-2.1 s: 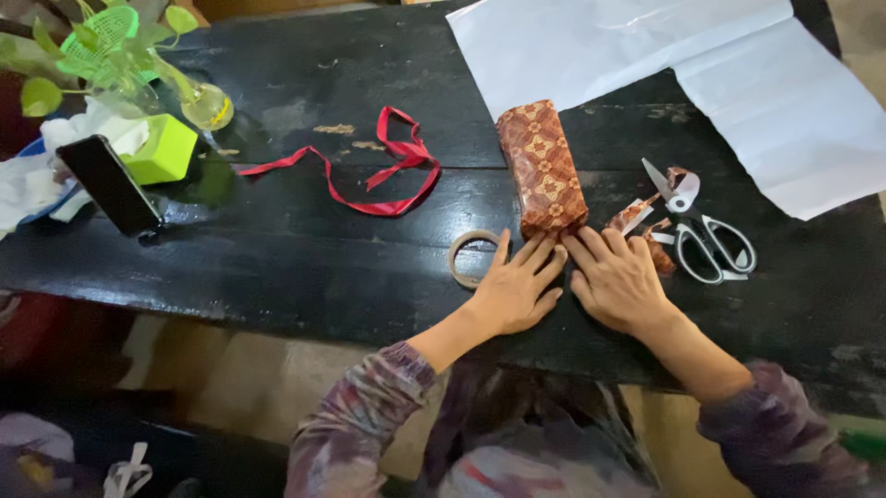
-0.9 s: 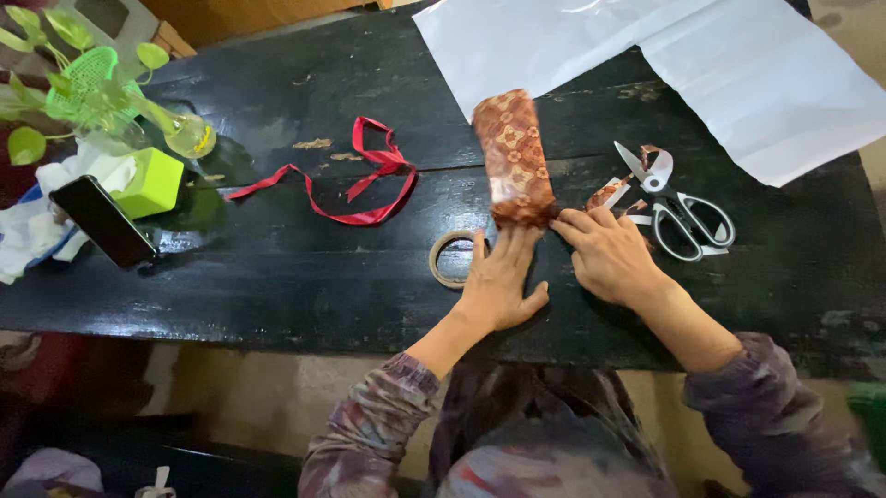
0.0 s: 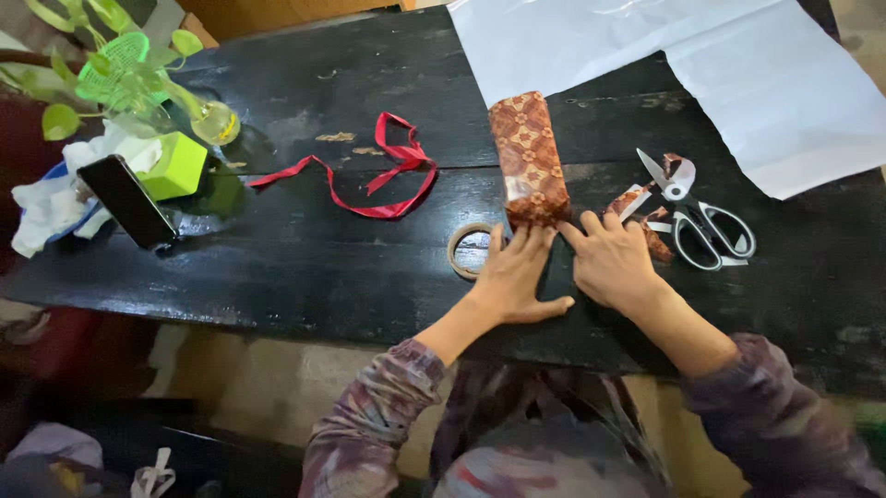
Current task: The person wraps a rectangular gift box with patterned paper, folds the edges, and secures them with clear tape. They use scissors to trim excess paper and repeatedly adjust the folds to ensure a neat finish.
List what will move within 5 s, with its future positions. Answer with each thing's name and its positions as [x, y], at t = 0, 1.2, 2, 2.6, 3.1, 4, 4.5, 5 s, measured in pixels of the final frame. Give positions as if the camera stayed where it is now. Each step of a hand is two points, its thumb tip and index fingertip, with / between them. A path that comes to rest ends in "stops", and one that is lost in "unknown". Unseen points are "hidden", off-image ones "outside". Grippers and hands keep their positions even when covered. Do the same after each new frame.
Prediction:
roll of tape: [475, 250] [475, 250] [475, 250] [475, 250] [475, 250] [481, 255] [501, 257] [533, 269]
left hand: [569, 304]/[547, 224] [542, 232]/[572, 171] [537, 227]/[574, 169] [519, 217]/[576, 164] [547, 225]/[576, 167] [502, 280]/[480, 257] [506, 299]/[492, 291] [530, 314]/[511, 304]
right hand: [581, 256]/[562, 222] [582, 264]/[569, 229] [574, 275]/[557, 234] [567, 278]/[559, 233] [558, 273]/[558, 226] [546, 279]/[542, 261] [540, 261]/[537, 221] [571, 248]/[559, 234]

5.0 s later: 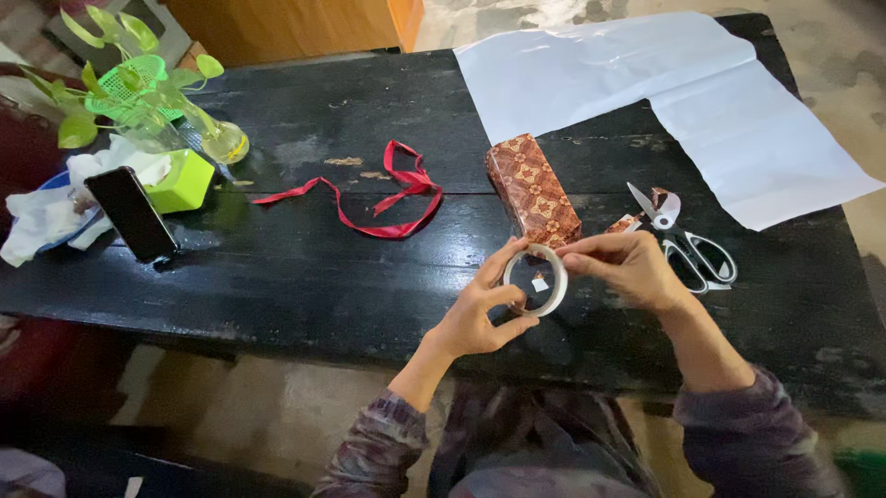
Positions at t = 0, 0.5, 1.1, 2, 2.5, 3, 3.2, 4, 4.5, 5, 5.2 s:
roll of tape: [534, 281] [525, 294] [544, 313] [545, 281] [550, 282] [553, 295] [547, 299] [451, 259] stops
black and white scissors: [677, 238] [677, 238] [677, 238] [699, 247] [661, 312] [658, 314] [659, 316] [683, 249] stops
small strip of white-backed tape: hidden hidden hidden hidden hidden hidden [577, 256] [513, 249] [584, 320] [569, 256] [563, 256]
left hand: [532, 323]/[515, 313] [526, 333]/[506, 316] [542, 345]/[585, 297] [540, 316]/[577, 244] [546, 322]/[584, 239] [543, 333]/[591, 250] [539, 334]/[587, 251] [489, 285]/[516, 252] [549, 316]/[591, 330] [529, 289]/[538, 274] [531, 288]/[537, 270]
right hand: [569, 262]/[558, 250] [556, 282]/[549, 274] [585, 279]/[585, 287] [703, 286]/[724, 273] [668, 354]/[664, 321] [671, 357]/[669, 330] [675, 360]/[674, 336] [689, 264]/[707, 251] [584, 313]/[576, 317] [579, 252]/[579, 250] [572, 251]/[573, 248]

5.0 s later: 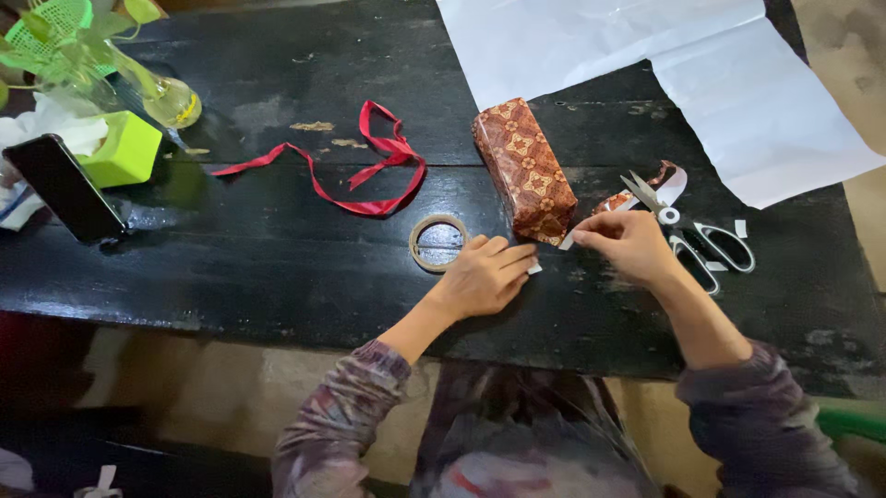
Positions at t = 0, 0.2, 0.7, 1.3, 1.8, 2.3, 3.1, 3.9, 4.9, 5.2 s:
left hand: [526, 277]/[535, 262] [528, 276]/[535, 257] [531, 275]/[545, 240] [537, 276]/[552, 241] [545, 284]/[549, 249] [523, 264]/[532, 247] [540, 230]/[553, 240] [545, 227]/[545, 235] [547, 227]/[547, 236] [550, 226]/[553, 233]
right hand: [579, 236]/[578, 233] [571, 234]/[571, 230] [562, 231]/[570, 229] [562, 234]/[575, 231] [571, 228]/[590, 229] [559, 254]/[568, 244] [559, 253]/[560, 236] [564, 231]/[566, 229] stops

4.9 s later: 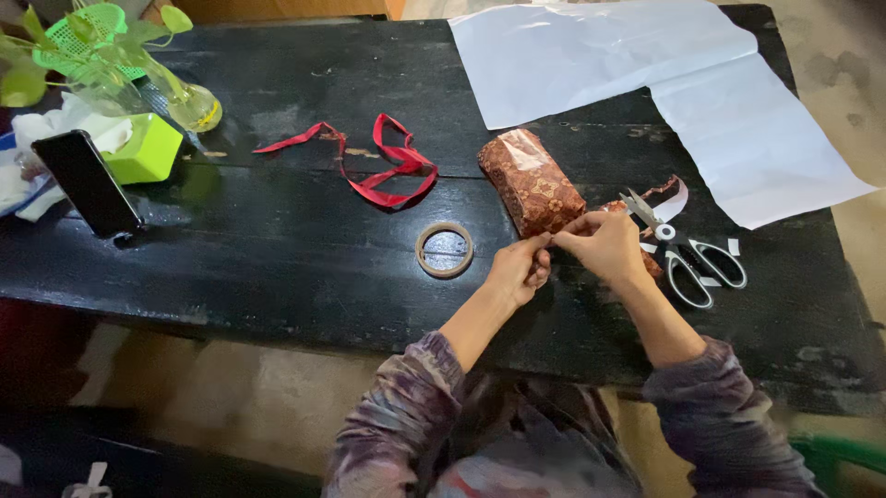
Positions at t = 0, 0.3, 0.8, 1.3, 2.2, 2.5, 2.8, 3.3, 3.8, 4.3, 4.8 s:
left hand: [545, 237]/[545, 246] [548, 237]/[551, 243] [549, 238]/[555, 245] [547, 238]/[553, 244] [544, 246]/[546, 255] [538, 252]/[539, 265] [534, 264]/[545, 253] [533, 264]/[531, 266] [537, 267]/[538, 254] [536, 266]/[545, 216] [544, 251]/[551, 212]
right hand: [559, 237]/[568, 233] [560, 237]/[565, 237] [558, 236]/[573, 235] [573, 234]/[569, 236] [591, 246]/[592, 238] [606, 247]/[610, 235] [588, 259]/[575, 242] [586, 260]/[578, 244] [572, 254]/[570, 238] [567, 251]/[555, 237] [566, 244]/[551, 233]

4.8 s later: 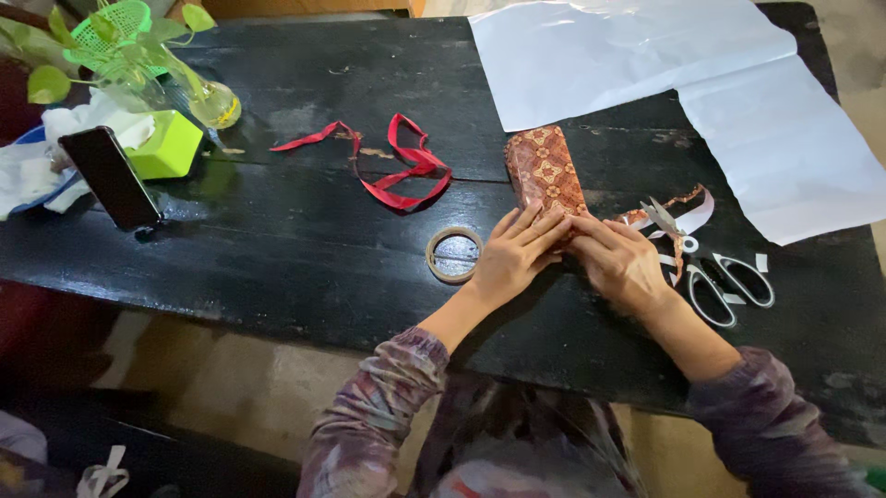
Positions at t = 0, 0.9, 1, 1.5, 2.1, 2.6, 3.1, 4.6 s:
gift box wrapped in brown patterned paper: [545, 185] [548, 186] [547, 185] [549, 186] [555, 186] [558, 192] [561, 187] [553, 231]
left hand: [559, 258]/[568, 219] [558, 245]/[566, 222] [558, 243]/[566, 222] [557, 257]/[567, 225] [538, 253]/[565, 220] [499, 250]/[508, 230] [564, 226]/[532, 197] [540, 256]/[509, 208]
right hand: [582, 253]/[568, 241] [571, 248]/[576, 219] [578, 260]/[574, 211] [585, 245]/[574, 211] [576, 237]/[577, 215] [570, 250]/[576, 214] [589, 212]/[571, 205] [591, 281]/[604, 222]

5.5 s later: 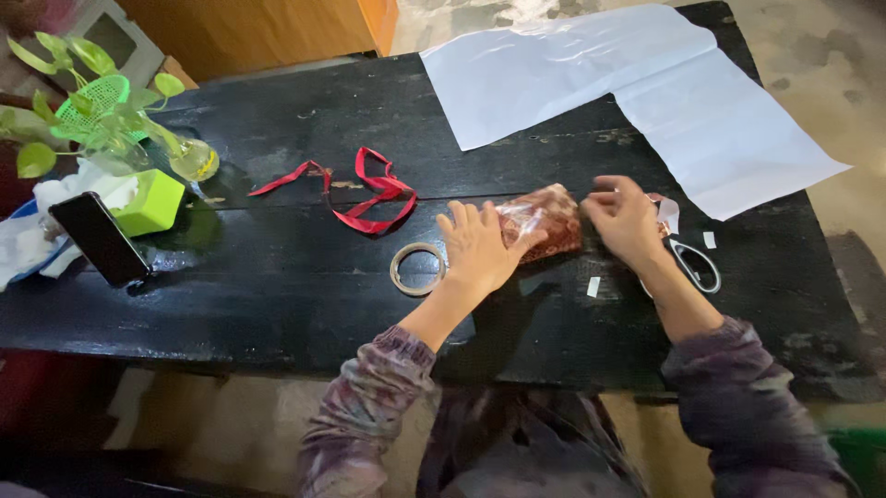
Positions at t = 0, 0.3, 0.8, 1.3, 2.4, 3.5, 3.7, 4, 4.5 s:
gift box wrapped in brown patterned paper: [526, 228] [508, 240] [505, 228] [520, 231] [520, 237] [519, 238] [515, 241] [520, 244] [519, 248]
left hand: [537, 236]/[490, 203] [539, 212]/[536, 183] [527, 200]/[530, 176] [501, 278]/[501, 233] [474, 232]/[473, 170] [513, 257]/[508, 223] [509, 245]/[506, 226] [501, 234]/[507, 229] [483, 231]/[485, 250]
right hand: [586, 200]/[596, 179] [564, 217]/[559, 224] [546, 195]/[558, 207] [550, 223]/[556, 210] [555, 228]/[566, 214] [541, 243]/[534, 156] [537, 247]/[535, 212] [548, 226]/[550, 214] [554, 219]/[552, 207]

